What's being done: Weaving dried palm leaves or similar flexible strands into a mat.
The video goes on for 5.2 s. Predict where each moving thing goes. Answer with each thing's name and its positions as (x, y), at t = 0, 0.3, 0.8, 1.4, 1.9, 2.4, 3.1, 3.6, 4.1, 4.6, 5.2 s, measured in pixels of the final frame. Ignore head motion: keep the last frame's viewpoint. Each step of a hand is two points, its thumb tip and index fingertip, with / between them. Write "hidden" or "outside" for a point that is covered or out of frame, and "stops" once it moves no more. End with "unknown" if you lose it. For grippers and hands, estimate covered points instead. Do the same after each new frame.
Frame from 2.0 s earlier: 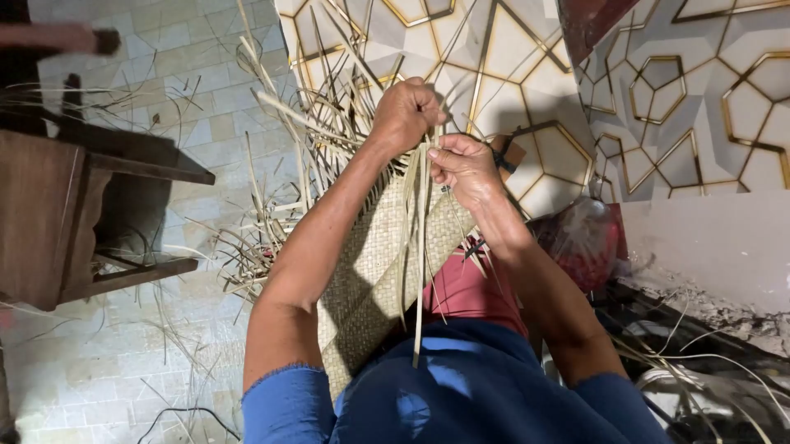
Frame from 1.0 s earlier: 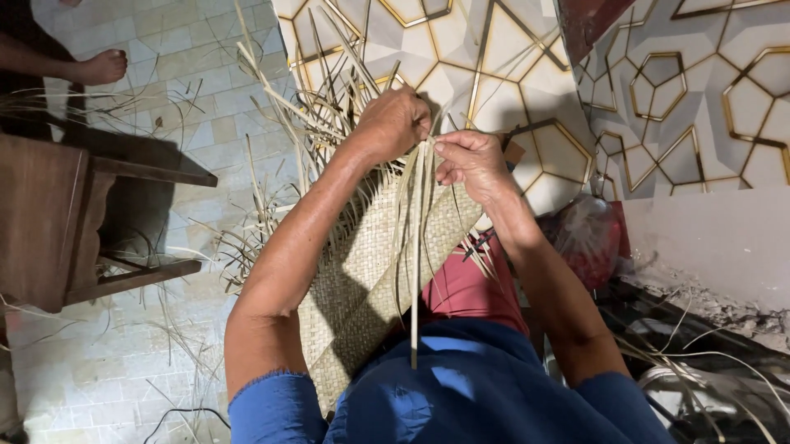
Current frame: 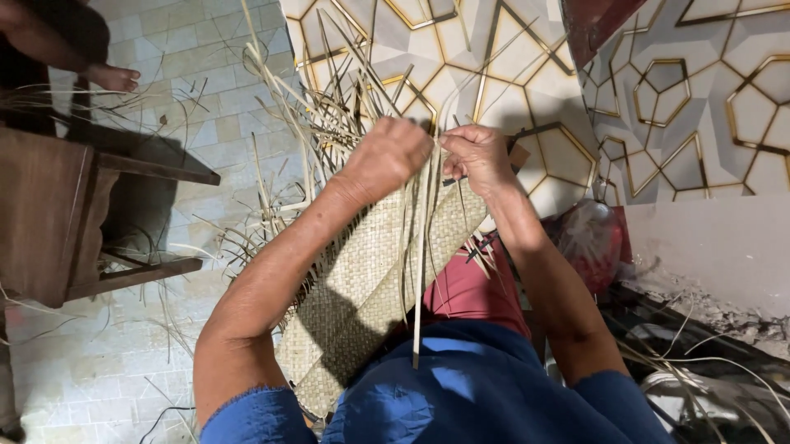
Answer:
woven palm-leaf mat on a wooden slat: (377, 253) (371, 248) (375, 249) (379, 255) (386, 247) (388, 243) stops
left hand: (417, 153)/(415, 157) (336, 67)/(340, 74) (438, 141)/(433, 140) (432, 140)/(428, 143) (421, 140)/(421, 144) (405, 129)/(413, 134) (423, 121)/(419, 132) (421, 123)/(419, 125) (426, 119)/(422, 118) (423, 108)/(419, 114) (420, 108)/(421, 114)
right hand: (440, 138)/(441, 136) (437, 138)/(437, 142) (437, 139)/(439, 138) (428, 142)/(427, 161) (451, 114)/(452, 114) (422, 124)/(429, 119) (429, 116)/(433, 118) (432, 117)/(441, 117) (432, 121)/(439, 115) (431, 110)/(437, 113) (429, 120)/(433, 114)

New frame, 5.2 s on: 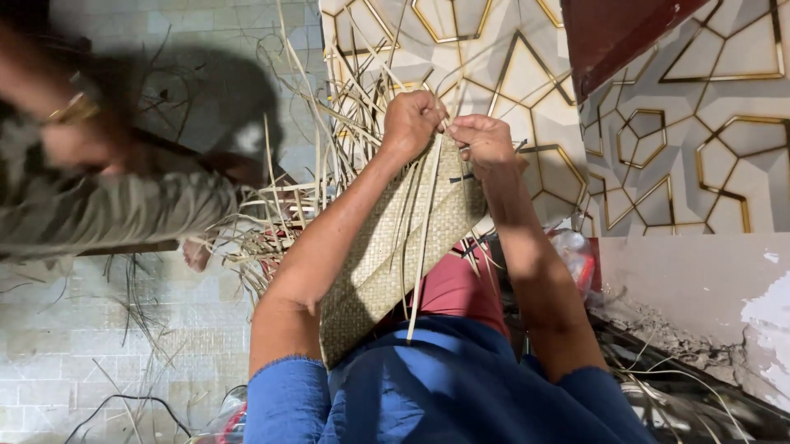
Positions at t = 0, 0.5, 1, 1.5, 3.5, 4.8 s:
woven palm-leaf mat on a wooden slat: (397, 232) (397, 231) (389, 212) (383, 224) (306, 155) (384, 157)
left hand: (444, 113)/(445, 119) (433, 127)/(448, 103) (387, 216)/(398, 217) (402, 275)/(395, 231) (311, 259)/(332, 246) (316, 271)/(315, 273)
right hand: (448, 127)/(452, 123) (440, 117)/(455, 106) (438, 75)/(429, 75) (536, 183)/(525, 180) (438, 46)/(434, 65) (400, 218)/(393, 209)

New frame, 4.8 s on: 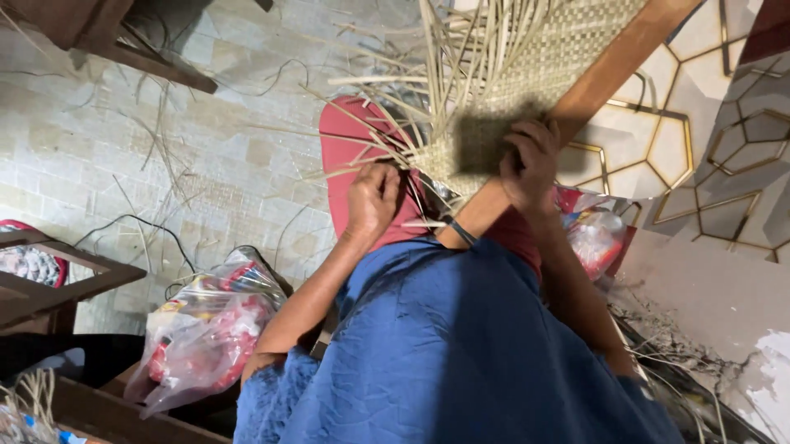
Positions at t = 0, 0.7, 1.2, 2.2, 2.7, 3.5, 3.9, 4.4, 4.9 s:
woven palm-leaf mat on a wooden slat: (525, 74) (530, 85) (526, 85) (531, 83) stops
left hand: (399, 175)/(398, 177) (393, 160)/(393, 157) (429, 144)/(417, 156) (418, 158)/(425, 161) (413, 157)/(418, 156) (415, 162)/(424, 162) (432, 160)/(432, 160) (429, 157)/(434, 153) (432, 153)/(436, 154)
right hand: (507, 150)/(506, 137) (517, 150)/(514, 143) (516, 152)/(515, 141) (421, 141)/(428, 136) (425, 143)/(429, 138) (450, 219)/(451, 222) (453, 206)/(443, 202) (440, 123)/(444, 125) (452, 191)/(450, 191)

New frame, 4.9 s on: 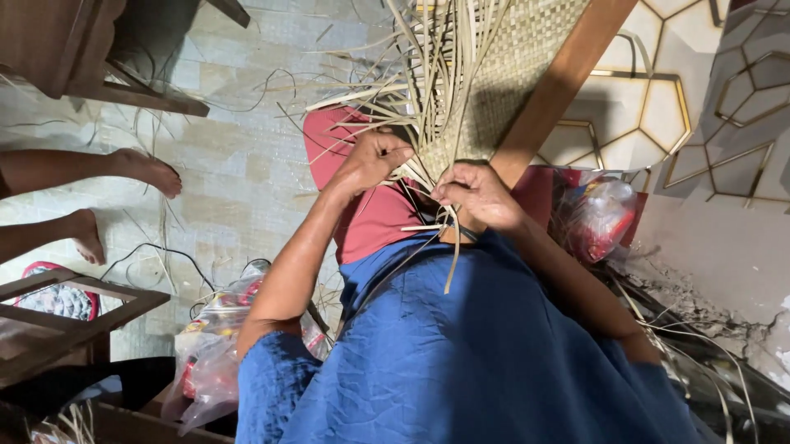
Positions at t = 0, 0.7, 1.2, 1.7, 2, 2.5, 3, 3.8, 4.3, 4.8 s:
woven palm-leaf mat on a wooden slat: (509, 69) (507, 65) (512, 59) (509, 61) (510, 59) (514, 60) (515, 54) (521, 45) (525, 48) (515, 57)
left hand: (412, 154)/(417, 153) (417, 150)/(419, 152) (427, 148)/(421, 153) (434, 148)/(424, 153) (435, 148)/(421, 158) (434, 143)/(420, 153) (443, 149)/(433, 147) (441, 145)/(432, 151) (440, 148)/(430, 156) (443, 147)/(431, 143)
right hand: (436, 189)/(435, 189) (438, 177)/(440, 179) (440, 137)/(435, 130) (445, 156)/(452, 158) (445, 125)/(455, 112) (449, 188)/(450, 189) (472, 184)/(464, 183) (443, 145)/(440, 142) (422, 114)/(427, 114) (445, 148)/(436, 132)

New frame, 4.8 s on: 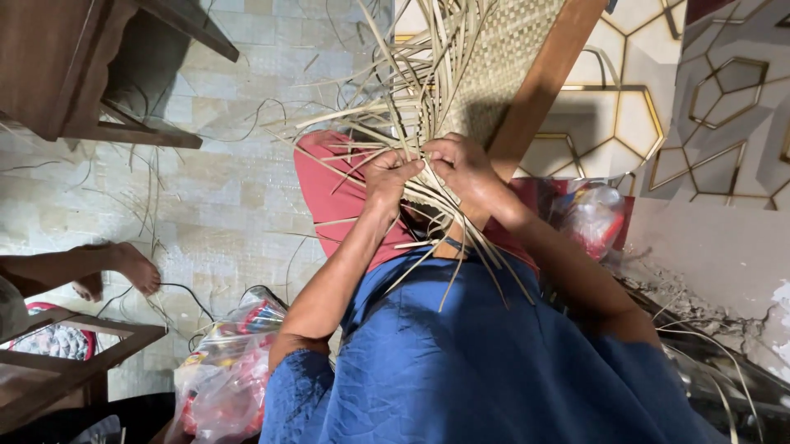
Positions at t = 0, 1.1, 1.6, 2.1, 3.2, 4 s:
left hand: (427, 162)/(416, 159) (370, 169)/(358, 169) (411, 164)/(397, 169) (401, 172)/(402, 169) (401, 177)/(406, 177) (397, 173)/(400, 169)
right hand: (429, 163)/(420, 148) (389, 202)/(379, 189) (429, 171)/(435, 185) (429, 182)/(427, 184) (405, 184)/(410, 185) (393, 169)/(394, 161)

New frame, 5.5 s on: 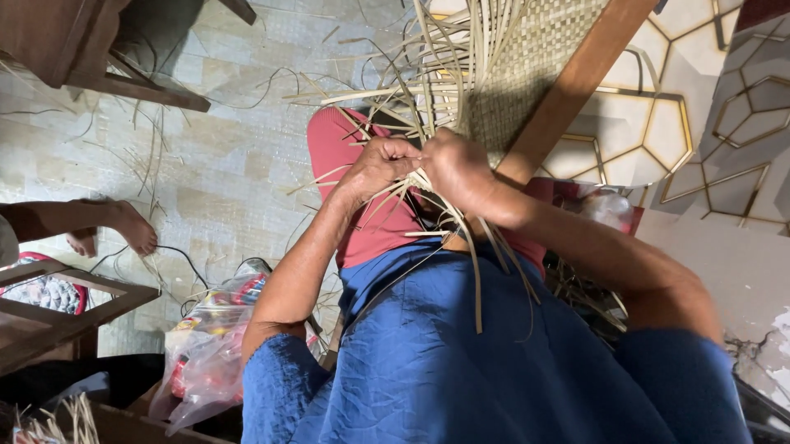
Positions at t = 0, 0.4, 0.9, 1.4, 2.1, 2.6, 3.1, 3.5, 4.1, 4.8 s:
left hand: (424, 165)/(426, 161) (422, 164)/(426, 160) (424, 158)/(425, 161) (421, 157)/(421, 162) (426, 156)/(422, 162) (426, 156)/(423, 162) (427, 158)/(423, 160) (428, 156)/(429, 152) (427, 149)/(418, 164) (434, 151)/(428, 158)
right hand: (428, 162)/(430, 163) (433, 153)/(443, 159) (457, 138)/(461, 137) (432, 144)/(433, 143) (449, 157)/(441, 154) (442, 172)/(439, 169) (442, 136)/(438, 129) (436, 149)/(446, 149) (428, 149)/(438, 141) (444, 171)/(445, 168)

